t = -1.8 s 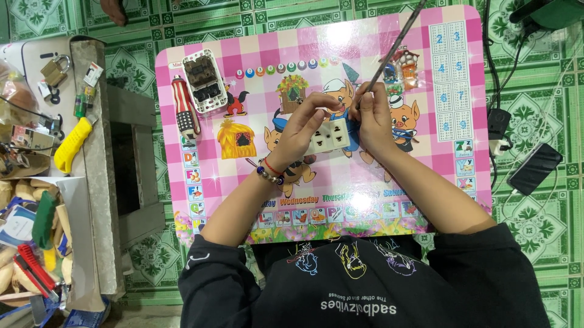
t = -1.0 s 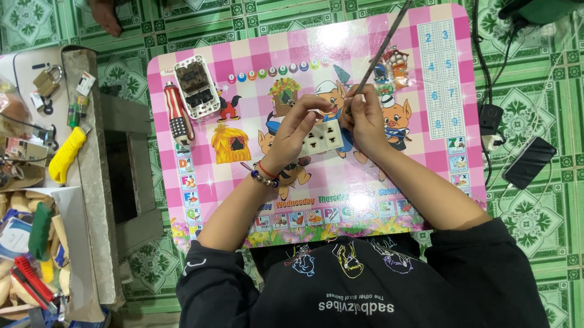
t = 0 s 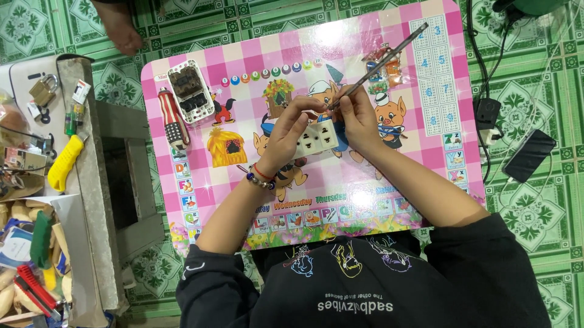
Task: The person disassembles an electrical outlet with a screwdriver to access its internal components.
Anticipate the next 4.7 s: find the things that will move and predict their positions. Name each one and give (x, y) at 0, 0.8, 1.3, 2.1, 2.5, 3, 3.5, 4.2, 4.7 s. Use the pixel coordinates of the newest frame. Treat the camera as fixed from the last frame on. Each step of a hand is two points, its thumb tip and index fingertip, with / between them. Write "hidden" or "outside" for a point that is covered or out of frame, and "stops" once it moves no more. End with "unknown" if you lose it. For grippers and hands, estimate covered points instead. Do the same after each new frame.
long metal screwdriver shaft: (379, 66) (379, 70) (381, 73) (384, 83) (380, 67) (393, 74) (385, 80) (382, 110) (373, 126)
right hand: (346, 97)/(336, 98) (345, 97)/(336, 98) (346, 95)/(336, 96) (346, 98)/(338, 96) (347, 96)/(337, 97) (343, 97)/(344, 94) (334, 104)/(337, 99) stops

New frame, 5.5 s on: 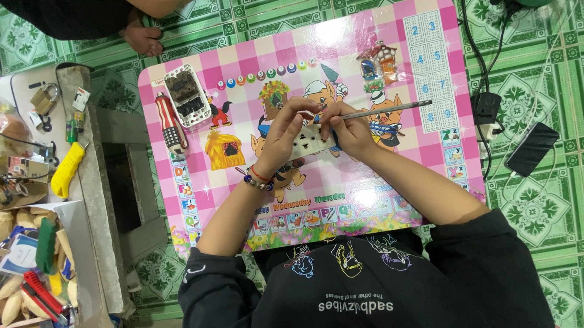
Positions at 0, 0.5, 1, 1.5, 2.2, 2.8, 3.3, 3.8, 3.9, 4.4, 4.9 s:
long metal screwdriver shaft: (376, 112) (365, 123) (359, 106) (357, 91) (367, 77) (371, 79) (368, 93) (375, 93) (372, 96) (357, 107) (374, 90)
cream outlet cover plate: (312, 139) (312, 139) (312, 139) (312, 139) (314, 140) (316, 138) (256, 118) (321, 138) stops
left hand: (299, 114)/(317, 105) (299, 114)/(316, 104) (300, 114)/(317, 105) (299, 116)/(316, 105) (307, 126)/(315, 113) (331, 146)/(305, 123) (235, 111)/(258, 103) (328, 149)/(326, 125) (331, 151)/(331, 129) (329, 150)/(321, 123) (329, 151)/(322, 123)
right hand: (333, 118)/(320, 123) (316, 121)/(312, 116) (317, 127)/(312, 128) (320, 124)/(321, 126) (332, 102)/(325, 113) (333, 97)/(328, 108) (329, 105)/(333, 104) (341, 98)/(341, 100) (336, 99)/(336, 101) (327, 107)/(324, 109) (353, 89)/(342, 100)

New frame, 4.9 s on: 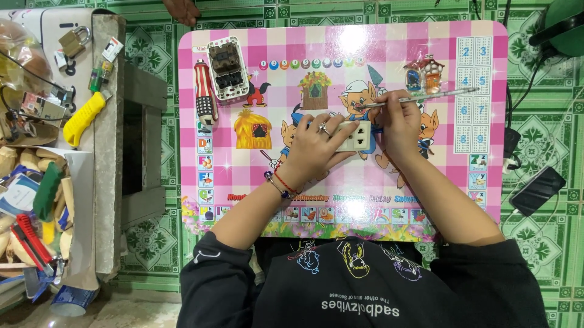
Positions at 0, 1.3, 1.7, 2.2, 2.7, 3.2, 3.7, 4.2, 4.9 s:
long metal screwdriver shaft: (416, 98) (399, 108) (397, 107) (396, 107) (394, 109) (399, 105) (399, 102) (400, 109) (384, 107)
left hand: (358, 151)/(358, 122) (360, 152)/(350, 116) (355, 148)/(351, 124) (352, 140)/(347, 133) (352, 137)/(347, 134) (352, 138)/(345, 132) (357, 150)/(345, 130) (358, 150)/(346, 130) (374, 121)/(379, 109)
right hand: (395, 93)/(380, 102) (369, 113)/(362, 124) (369, 111)/(362, 122) (369, 111)/(363, 121) (369, 112)/(361, 122) (369, 109)/(362, 120) (372, 107)/(364, 119) (362, 117)/(363, 122) (352, 115)/(356, 119)

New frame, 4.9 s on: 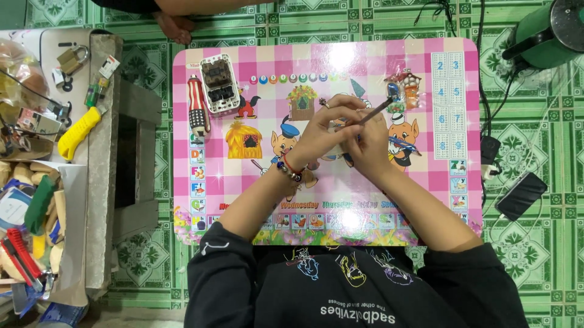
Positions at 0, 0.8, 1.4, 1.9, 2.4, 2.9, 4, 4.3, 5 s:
long metal screwdriver shaft: (370, 116) (359, 118) (365, 117) (362, 108) (360, 112) (362, 116) (365, 111) (367, 111) (363, 120)
left hand: (362, 129)/(365, 118) (355, 128)/(363, 126) (357, 130)/(357, 129) (352, 122)/(360, 134) (350, 120)/(357, 132) (353, 121)/(353, 133) (356, 124)/(358, 129) (357, 125)/(361, 128) (356, 128)/(356, 131)

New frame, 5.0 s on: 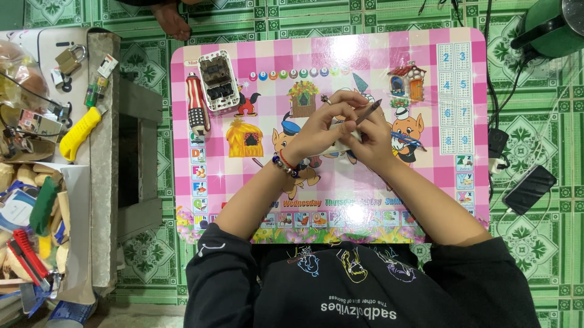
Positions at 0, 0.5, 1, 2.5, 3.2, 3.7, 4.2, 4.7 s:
long metal screwdriver shaft: (364, 116) (354, 109) (355, 108) (350, 114) (351, 120) (350, 120) (350, 112) (351, 112)
left hand: (357, 125)/(356, 128) (353, 125)/(356, 133) (351, 121)/(358, 129) (347, 120)/(353, 130) (347, 122)/(351, 128) (347, 120)/(354, 133) stops
right hand: (340, 129)/(342, 128) (342, 126)/(346, 129) (336, 130)/(347, 129) (341, 137)/(349, 140) (339, 139)/(343, 138) (341, 137)/(347, 146) stops

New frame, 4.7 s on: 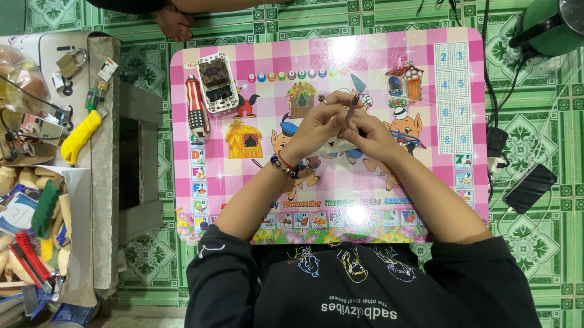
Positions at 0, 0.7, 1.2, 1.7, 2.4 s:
left hand: (343, 117)/(356, 128) (351, 126)/(354, 128) (352, 129)/(351, 129) (348, 120)/(354, 127) (352, 124)/(358, 127)

